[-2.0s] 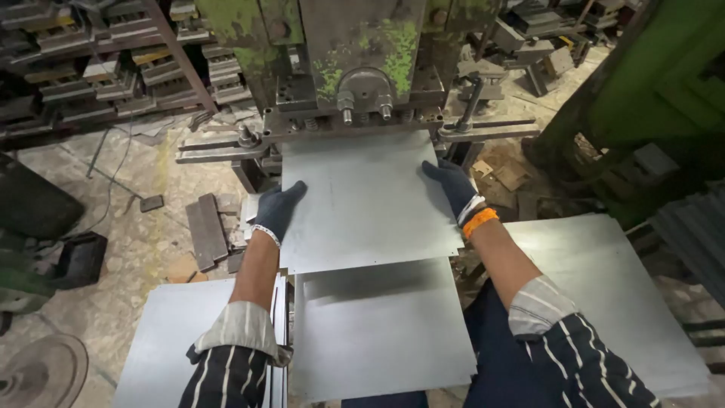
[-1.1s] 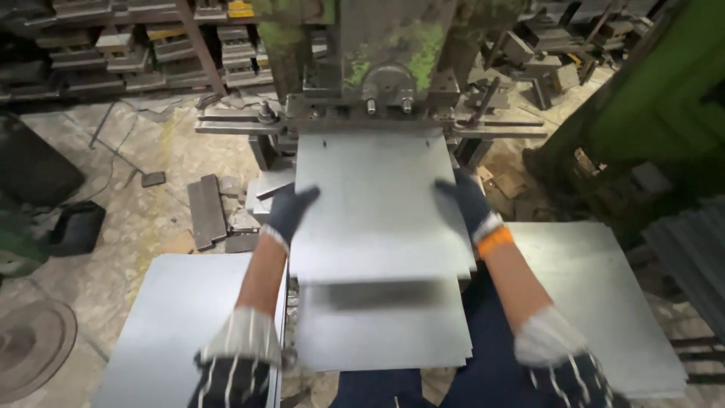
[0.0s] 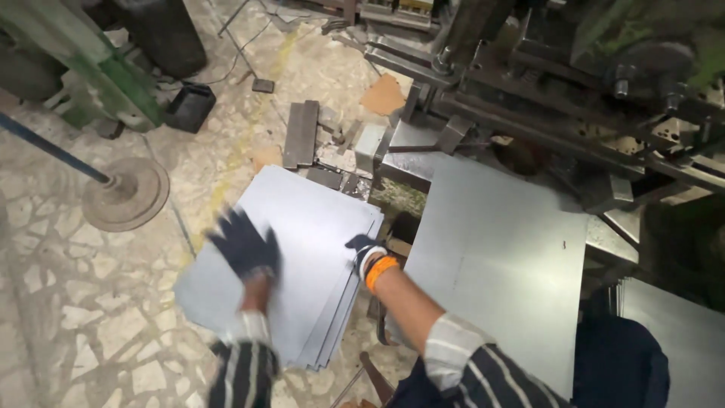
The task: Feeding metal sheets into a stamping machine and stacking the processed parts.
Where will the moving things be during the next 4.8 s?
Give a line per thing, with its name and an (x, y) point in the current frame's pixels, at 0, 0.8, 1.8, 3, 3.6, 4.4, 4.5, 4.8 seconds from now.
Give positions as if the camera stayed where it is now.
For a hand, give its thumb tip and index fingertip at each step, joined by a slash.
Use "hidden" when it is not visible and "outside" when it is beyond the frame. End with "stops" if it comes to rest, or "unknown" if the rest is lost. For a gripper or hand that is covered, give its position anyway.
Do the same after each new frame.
notched steel sheet: (283, 261) (380, 222) (550, 214) (545, 182) (543, 186) (527, 262) stops
left hand: (275, 230)/(250, 214) (311, 197)/(301, 211) (477, 185)/(464, 173) (516, 146)/(486, 141) (515, 140)/(482, 140) (486, 222)/(461, 208) (457, 205)/(447, 205) (403, 188)/(391, 179)
right hand: (350, 260)/(350, 249) (459, 197)/(455, 213) (649, 224)/(658, 210) (628, 184)/(630, 178) (631, 180)/(633, 177) (608, 265)/(621, 247) (589, 266)/(616, 246) (447, 234)/(449, 215)

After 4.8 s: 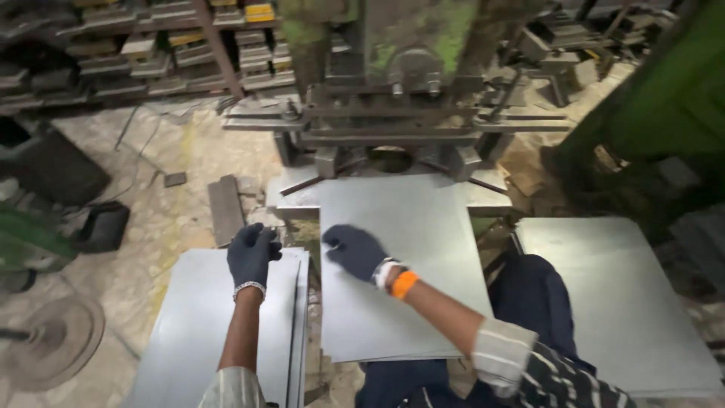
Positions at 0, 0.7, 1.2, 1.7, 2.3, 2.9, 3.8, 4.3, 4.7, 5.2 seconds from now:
notched steel sheet: (215, 329) (235, 308) (244, 284) (400, 220) (406, 181) (407, 169) (400, 174) (402, 182) (404, 248) (411, 279)
left hand: (271, 231)/(262, 226) (255, 320)/(224, 314) (200, 309)/(162, 314) (333, 233)/(328, 225) (347, 179)/(332, 176) (351, 152)/(337, 156) (351, 148)/(337, 152) (350, 169)/(337, 165) (347, 216)/(336, 211) (209, 243)/(204, 235)
right hand: (326, 254)/(324, 237) (289, 295)/(300, 302) (271, 255)/(279, 254) (465, 207)/(458, 201) (457, 159)/(462, 153) (456, 140)/(459, 139) (454, 138)/(460, 136) (454, 154)/(461, 146) (458, 212)/(468, 203) (299, 258)/(299, 244)

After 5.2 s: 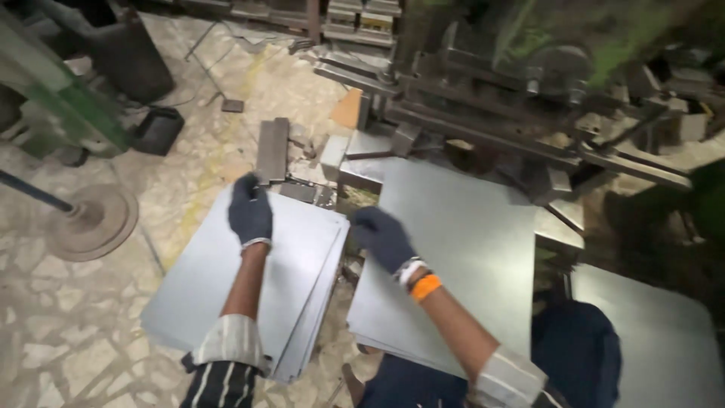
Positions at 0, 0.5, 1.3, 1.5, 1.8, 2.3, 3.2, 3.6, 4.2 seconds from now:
notched steel sheet: (238, 281) (256, 265) (356, 215) (436, 216) (499, 215) (502, 173) (500, 173) (491, 177) (456, 265)
left hand: (258, 186)/(255, 176) (265, 277)/(236, 265) (274, 239)/(273, 227) (347, 222)/(342, 209) (410, 205)/(410, 197) (442, 143)/(422, 136) (451, 138)/(430, 130) (446, 144)/(427, 131) (380, 203)/(375, 197)
right hand: (348, 233)/(350, 217) (319, 265)/(321, 271) (426, 187)/(419, 183) (519, 217)/(513, 194) (574, 227)/(572, 208) (571, 163)/(575, 157) (570, 157)/(572, 154) (565, 161)/(571, 154) (525, 255)/(540, 242)

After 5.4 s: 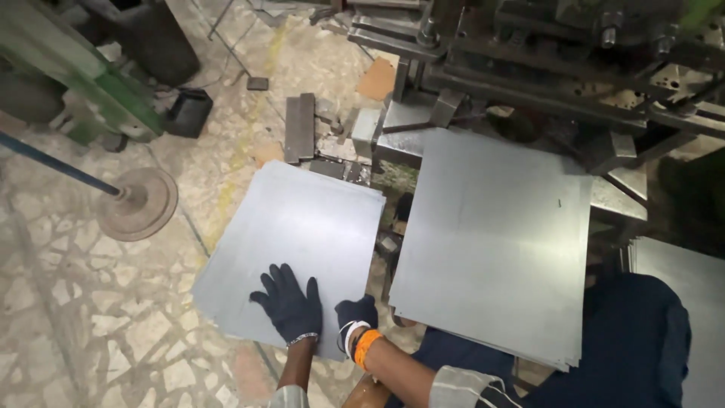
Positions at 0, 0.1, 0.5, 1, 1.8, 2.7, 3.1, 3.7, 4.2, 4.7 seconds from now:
notched steel sheet: (300, 255) (297, 255) (301, 213) (503, 175) (534, 136) (535, 137) (533, 138) (503, 228) (495, 220) (495, 220)
notched steel sheet: hidden hidden (313, 230) (313, 230) (313, 230) (313, 230) (313, 230) (313, 230) (313, 230) (298, 235)
left hand: (312, 281)/(283, 267) (304, 281)/(277, 266) (256, 242)/(221, 234) (428, 182)/(410, 163) (473, 115)/(453, 105) (478, 110)/(456, 103) (478, 108)/(455, 99) (455, 173)/(432, 169) (342, 152)/(335, 147) (266, 167)/(237, 149)
right hand: (345, 307)/(357, 303) (337, 305)/(352, 302) (341, 228)/(355, 215) (600, 206)/(611, 198) (619, 135)/(627, 129) (613, 129)/(618, 127) (613, 125)/(618, 119) (581, 198)/(597, 185) (477, 184)/(478, 169) (376, 214)/(369, 211)

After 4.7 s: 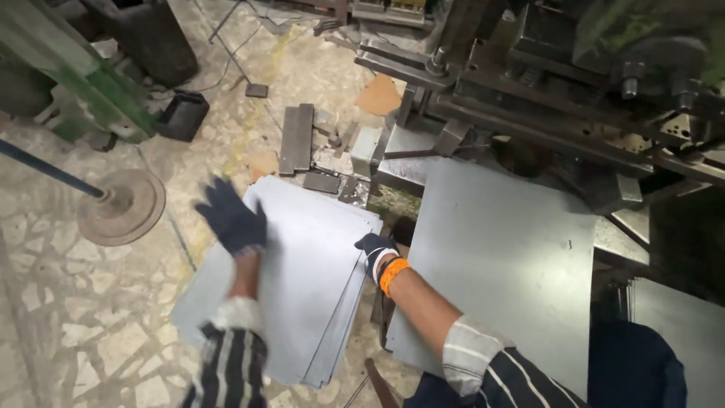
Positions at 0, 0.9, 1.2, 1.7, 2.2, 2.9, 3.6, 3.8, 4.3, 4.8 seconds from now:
notched steel sheet: (281, 272) (315, 248) (419, 279) (575, 255) (586, 204) (573, 191) (553, 189) (549, 189) (553, 217) (518, 294)
left hand: (253, 196)/(224, 175) (250, 227)/(231, 222) (322, 238)/(310, 233) (469, 212)/(443, 201) (496, 171)/(475, 150) (501, 145)/(477, 139) (490, 141)/(464, 137) (477, 141)/(453, 137) (492, 177)/(460, 164) (427, 209)/(418, 202)
right hand: (367, 252)/(360, 247) (373, 205)/(379, 220) (545, 207)/(541, 192) (629, 269)/(642, 254) (642, 205)/(648, 194) (642, 181)/(645, 173) (630, 180)/(632, 174) (630, 180)/(633, 173) (635, 208)/(644, 193) (594, 271)/(616, 257)

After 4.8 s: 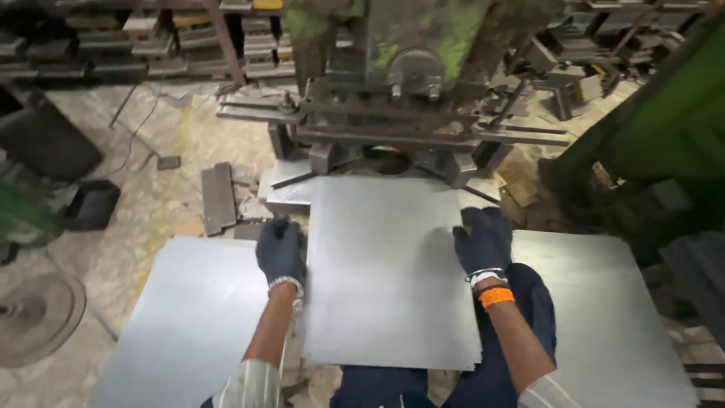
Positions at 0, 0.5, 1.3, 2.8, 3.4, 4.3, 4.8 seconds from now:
notched steel sheet: (193, 323) (193, 323) (176, 313) (424, 172) (416, 164) stops
left hand: (298, 227)/(293, 223) (223, 256)/(222, 248) (133, 274)/(118, 300) (348, 164)/(332, 158) (346, 156)/(332, 153) (344, 153)/(329, 150) (324, 151)/(319, 152)
right hand: (454, 236)/(463, 219) (259, 304)/(253, 292) (250, 306)/(271, 267) (458, 157)/(464, 148) (457, 156)/(464, 147) stops

